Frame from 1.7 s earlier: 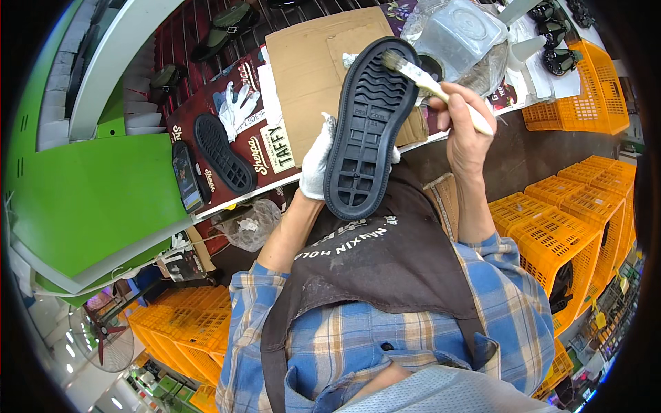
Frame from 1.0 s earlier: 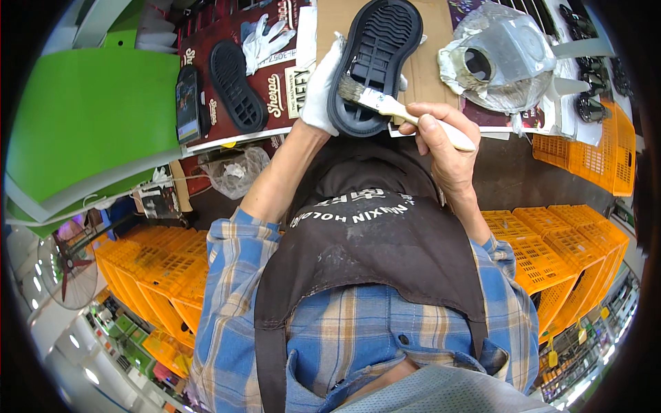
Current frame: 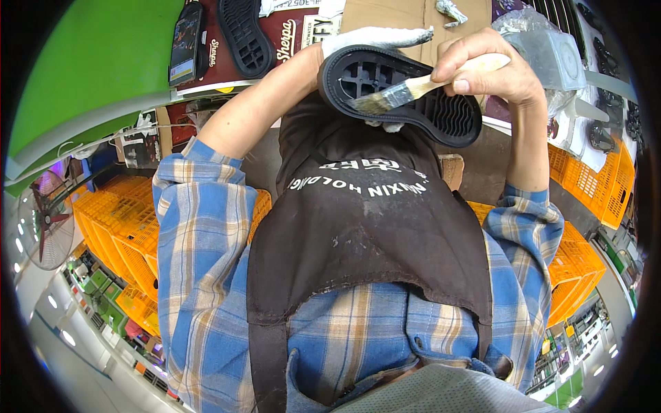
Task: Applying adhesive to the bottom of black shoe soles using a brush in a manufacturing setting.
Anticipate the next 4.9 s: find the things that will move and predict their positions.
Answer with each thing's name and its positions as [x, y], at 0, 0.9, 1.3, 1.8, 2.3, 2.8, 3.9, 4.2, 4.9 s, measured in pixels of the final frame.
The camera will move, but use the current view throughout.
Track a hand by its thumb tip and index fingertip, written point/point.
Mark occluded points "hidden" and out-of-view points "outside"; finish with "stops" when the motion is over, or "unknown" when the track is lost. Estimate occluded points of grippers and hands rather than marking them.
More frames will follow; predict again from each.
black rubber shoe sole: [401, 95] [339, 14] [356, 21] [392, 36] [404, 69] [366, 51] [382, 46] [374, 24] outside
paintbrush with pale handle: [428, 85] [499, 45] [394, 51] [386, 50] [434, 16] [469, 37] [471, 40] [462, 54] [493, 45]
left hand: [401, 37]/[422, 57] [425, 48]/[421, 1] [435, 62]/[432, 31] [434, 81]/[446, 64] [388, 109]/[422, 65] [326, 1]/[381, 32] [373, 48]/[369, 11] [364, 28]/outside [395, 43]/outside
right hand: [459, 93]/[442, 79] [516, 89]/[513, 56] [396, 84]/[400, 52] [397, 79]/[383, 43] [444, 35]/[429, 17] [489, 50]/[474, 37] [475, 25]/[463, 38] [463, 41]/[455, 49] [496, 41]/[489, 39]

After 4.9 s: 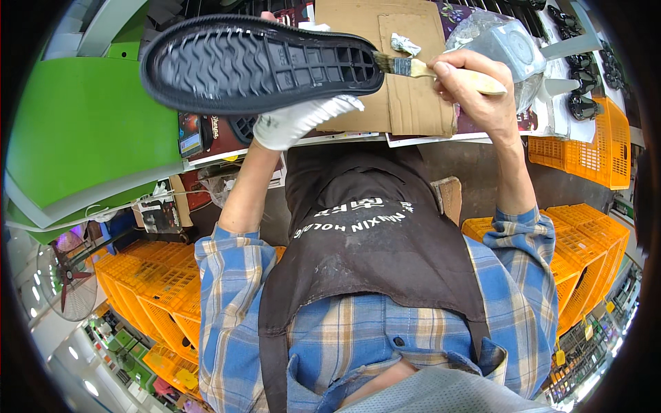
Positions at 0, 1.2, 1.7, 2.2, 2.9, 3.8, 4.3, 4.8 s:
black rubber shoe sole: [263, 65] [329, 111] [316, 71] [353, 106] [345, 100] [317, 129] [345, 147] [340, 147]
paintbrush with pale handle: [436, 72] [403, 129] [445, 77] [434, 58] [419, 55] [408, 23] [324, 83] [364, 78]
small crumpled white rag: [405, 44] [405, 44] [405, 44] [405, 44] [405, 44] [393, 30] [326, 112] [360, 99]
left hand: [357, 97]/[342, 41] [322, 58]/[325, 42] [330, 110]/[331, 81] [312, 94]/[340, 75] [317, 87]/[338, 71] [257, 113]/[297, 109] [305, 120]/[326, 112] [296, 117]/[318, 114]
right hand: [436, 68]/[433, 67] [394, 114]/[397, 127] [482, 77]/[457, 70] [435, 67]/[433, 52] [415, 61]/[412, 46] [395, 34]/[389, 22] [332, 111]/[315, 98] [375, 101]/[368, 90]

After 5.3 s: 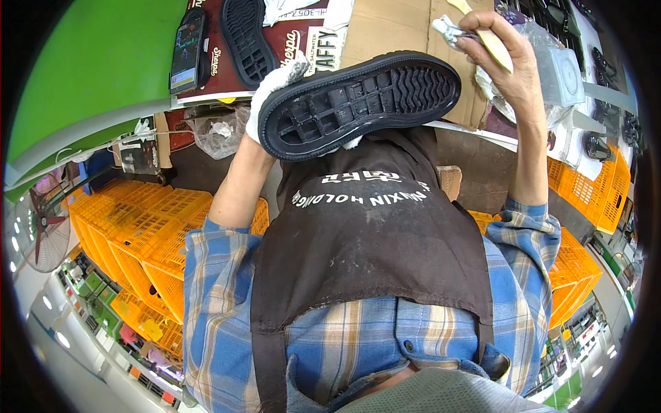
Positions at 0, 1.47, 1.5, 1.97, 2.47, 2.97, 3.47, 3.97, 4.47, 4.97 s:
paintbrush with pale handle: [482, 31] [518, 42] [519, 46] [513, 81] [520, 86] [521, 89] [513, 79] [494, 69] [474, 46] [447, 28]
left hand: [297, 69]/[317, 72] outside outside unknown
right hand: [460, 42]/[462, 27] [503, 54]/[511, 47] [504, 58]/[512, 51] [501, 79]/[509, 73] [505, 92]/[509, 86] [511, 97]/[517, 82] [517, 89]/[514, 75] [496, 75]/[494, 66] [475, 52]/[473, 47] [446, 30]/[449, 28]

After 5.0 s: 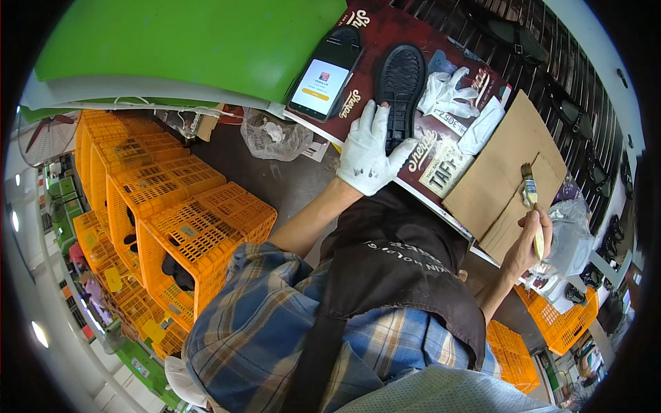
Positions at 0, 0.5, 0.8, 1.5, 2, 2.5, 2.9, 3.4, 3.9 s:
black rubber shoe sole: [400, 95] [400, 95] [400, 95] [400, 95] [400, 95] [400, 95] [400, 95] [400, 101] [407, 108]
paintbrush with pale handle: [534, 209] [529, 206] [529, 205] [527, 209] [527, 211] [528, 212] [530, 215] [535, 224] [536, 227]
left hand: [411, 147]/[381, 106] [377, 163]/[369, 135] [348, 147]/[325, 125] [333, 133]/[316, 110] [339, 122]/[317, 97] [352, 102]/[325, 76] [406, 160]/[378, 105] [410, 154]/[376, 108] [418, 168]/[390, 116]
right hand: [534, 213]/[534, 206] [528, 210]/[529, 204] [526, 209]/[529, 202] [526, 213]/[528, 206] [526, 212]/[528, 206] [526, 215]/[529, 208] [527, 217]/[530, 211] [534, 227]/[537, 221] [535, 234]/[537, 227]

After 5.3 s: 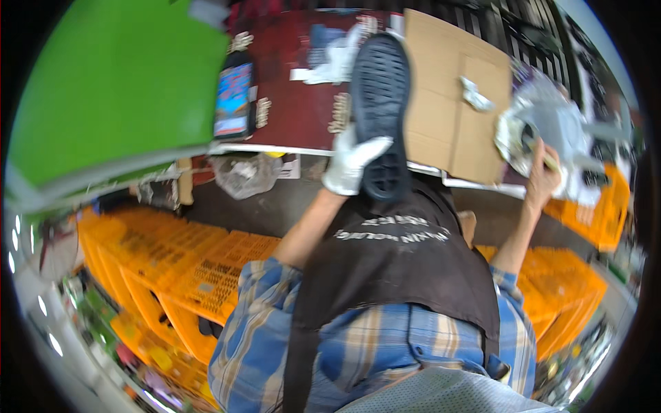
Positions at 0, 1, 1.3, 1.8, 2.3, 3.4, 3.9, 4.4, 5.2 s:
black rubber shoe sole: [381, 116] [397, 116] [400, 114] [404, 121] [402, 118] [413, 135] [395, 118] [407, 156] [404, 101]
paintbrush with pale handle: [545, 155] [545, 177] [542, 176] [547, 181] [549, 177] [447, 136] [428, 166] [429, 167] [505, 116]
left hand: [381, 142]/[383, 123] [378, 119]/[409, 114] [369, 108]/[412, 106] [374, 110]/[418, 112] [371, 106]/[415, 109] [376, 111]/[423, 125] [356, 91]/[410, 101] [394, 100]/[427, 129] [402, 121]/[401, 84]
right hand: [538, 142]/[537, 144] [547, 167]/[540, 172] [547, 169]/[540, 174] [548, 172]/[541, 173] [560, 179]/[552, 173] [458, 138]/[448, 127] [440, 167]/[429, 157] [452, 173]/[432, 159] [533, 143]/[516, 119]

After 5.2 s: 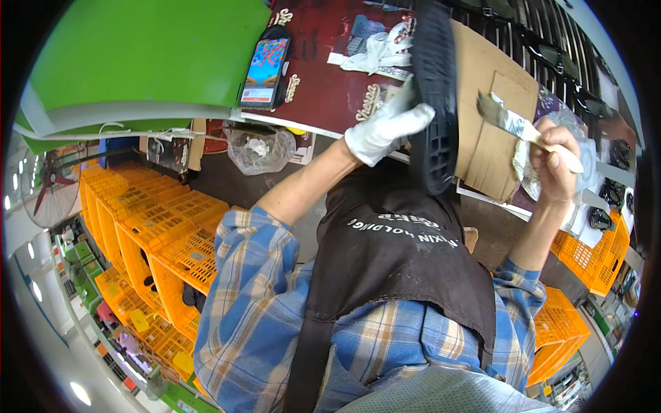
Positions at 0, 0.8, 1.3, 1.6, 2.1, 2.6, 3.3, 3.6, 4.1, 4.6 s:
black rubber shoe sole: [435, 98] [404, 108] [428, 128] [429, 146] [404, 128] [407, 132] [403, 90] [381, 60] [371, 132] [400, 128]
paintbrush with pale handle: [529, 132] [422, 139] [440, 112] [463, 107] [483, 114] [503, 110] [479, 144] [493, 137] [497, 113] [479, 157]
left hand: [431, 117]/[434, 83] [445, 143]/[451, 122] [456, 156]/[464, 140] [420, 185]/[456, 141] [380, 77]/[427, 111] [385, 91]/[420, 102] [391, 80]/[396, 53] [379, 87]/[389, 56] [417, 100]/[419, 69] [405, 74]/[419, 57]
right hand: [552, 162]/[538, 138] [416, 153]/[424, 136] [449, 123]/[436, 106] [475, 115]/[461, 106] [491, 130]/[484, 120] [499, 107]/[499, 103] [479, 136]/[473, 140] [489, 131]/[486, 131] [494, 96]/[488, 109] [474, 140]/[469, 154]

